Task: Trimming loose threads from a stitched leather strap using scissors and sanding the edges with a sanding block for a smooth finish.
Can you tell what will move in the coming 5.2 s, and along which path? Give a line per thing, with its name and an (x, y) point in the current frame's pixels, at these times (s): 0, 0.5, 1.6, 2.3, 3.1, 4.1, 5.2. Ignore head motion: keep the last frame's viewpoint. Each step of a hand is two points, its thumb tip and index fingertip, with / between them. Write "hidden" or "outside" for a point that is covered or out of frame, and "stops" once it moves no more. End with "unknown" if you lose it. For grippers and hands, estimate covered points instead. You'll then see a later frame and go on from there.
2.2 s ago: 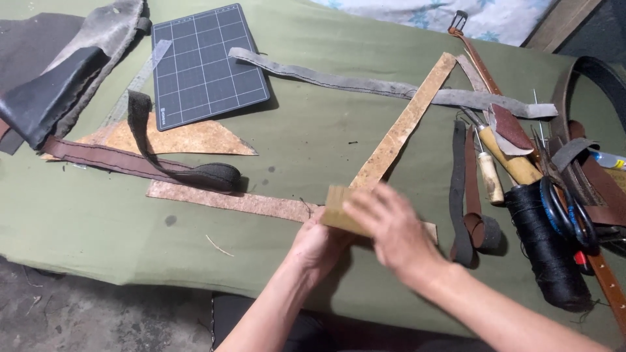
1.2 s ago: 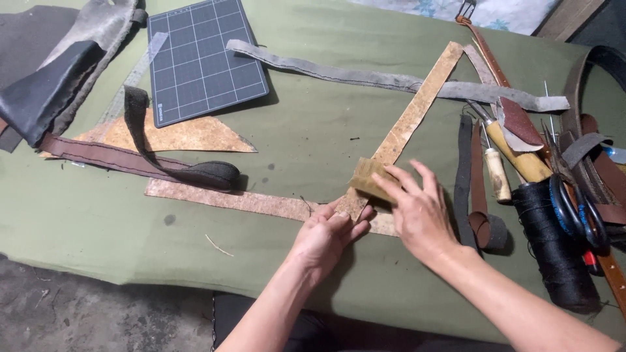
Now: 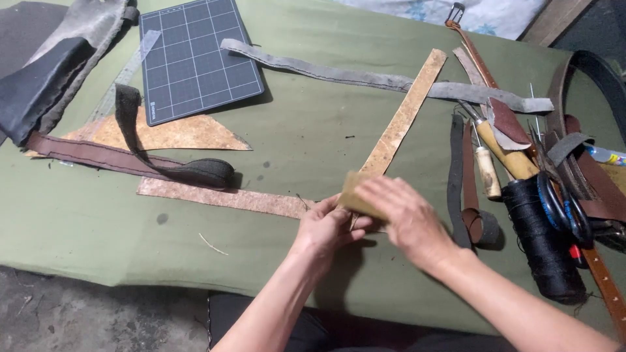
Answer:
long tan leather strip: (392, 136) (394, 136) (392, 133) (390, 134) (391, 137) (390, 137) (384, 151)
olive-brown sanding block: (365, 197) (351, 207) (355, 203) (358, 201) (394, 168) (368, 185) (369, 195)
right hand: (394, 217)/(359, 189) (383, 226)/(349, 198) (389, 231)/(355, 198) (391, 215)/(358, 190) (410, 197)/(380, 169) (400, 198)/(371, 171) (399, 221)/(363, 191)

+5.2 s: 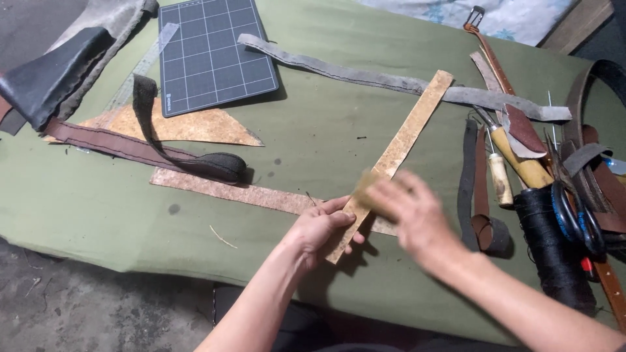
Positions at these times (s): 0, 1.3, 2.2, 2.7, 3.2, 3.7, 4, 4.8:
olive-brown sanding block: (378, 196) (373, 196) (387, 186) (383, 189) (362, 204) (389, 182) (358, 204) (392, 179)
right hand: (407, 224)/(372, 191) (396, 228)/(367, 195) (410, 220)/(379, 190) (413, 218)/(379, 185) (395, 231)/(364, 197) (407, 222)/(378, 184) (387, 233)/(349, 203) (402, 202)/(368, 180)

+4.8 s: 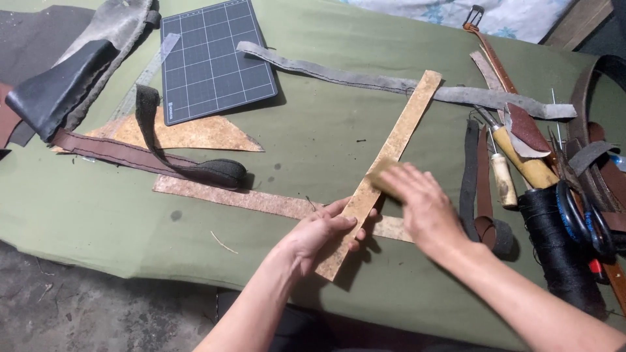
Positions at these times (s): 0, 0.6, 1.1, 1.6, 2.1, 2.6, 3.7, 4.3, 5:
long tan leather strip: (390, 156) (392, 156) (389, 155) (388, 155) (386, 154) (387, 156) (375, 174) stops
olive-brown sanding block: (391, 180) (388, 184) (361, 207) (378, 188) (373, 195) (363, 202) (383, 181) (388, 175) (366, 197)
right hand: (402, 203)/(367, 182) (407, 215)/(370, 183) (400, 227)/(355, 198) (386, 212)/(359, 191) (403, 219)/(366, 188) (390, 228)/(357, 197) (397, 210)/(363, 187) (405, 204)/(371, 176) (390, 224)/(356, 196)

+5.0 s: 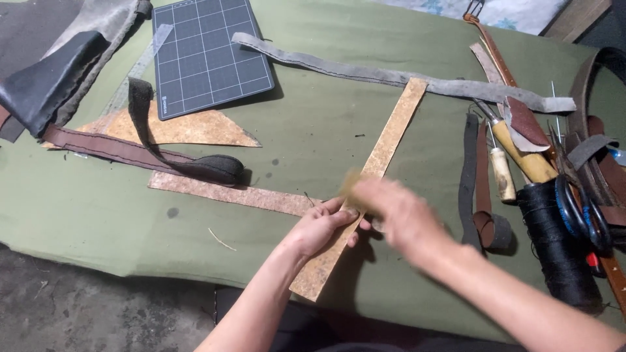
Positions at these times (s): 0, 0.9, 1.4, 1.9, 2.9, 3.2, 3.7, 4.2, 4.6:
long tan leather strip: (375, 169) (374, 166) (374, 167) (368, 180) (367, 180) (370, 182) (390, 183) (386, 180) (383, 181)
olive-brown sanding block: (365, 194) (380, 180) (384, 170) (385, 175) (360, 192) (365, 197) (394, 182) (373, 200) (375, 204)
left hand: (359, 215)/(364, 200) (356, 214)/(359, 197) (359, 216)/(364, 202) (356, 214)/(360, 209) (353, 215)/(357, 212) (352, 216)/(358, 211) (380, 209)/(386, 207) (376, 212)/(380, 215) (374, 209)/(380, 210)
right hand: (389, 221)/(355, 193) (398, 214)/(365, 183) (401, 195)/(378, 173) (396, 208)/(373, 177) (384, 225)/(352, 191) (397, 223)/(362, 189) (409, 212)/(375, 176) (398, 225)/(369, 196) (404, 231)/(368, 199)

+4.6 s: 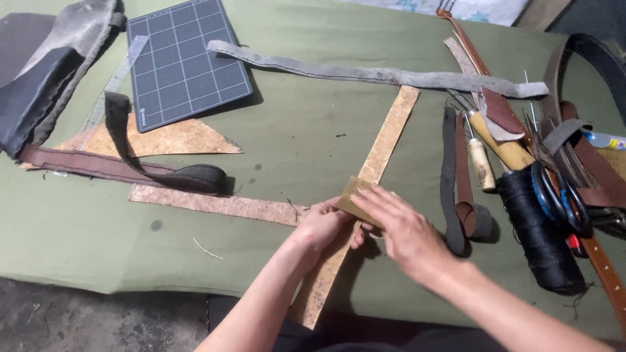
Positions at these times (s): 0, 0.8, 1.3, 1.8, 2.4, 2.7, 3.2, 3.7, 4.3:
olive-brown sanding block: (361, 201) (374, 184) (370, 186) (374, 184) (377, 174) (376, 174) (379, 176) (375, 175) (372, 185)
right hand: (391, 227)/(354, 196) (402, 206)/(361, 180) (387, 212)/(356, 185) (395, 210)/(358, 184) (382, 191)/(365, 177) (384, 192)/(365, 174) (399, 198)/(370, 168) (399, 201)/(364, 172) (402, 208)/(363, 178)

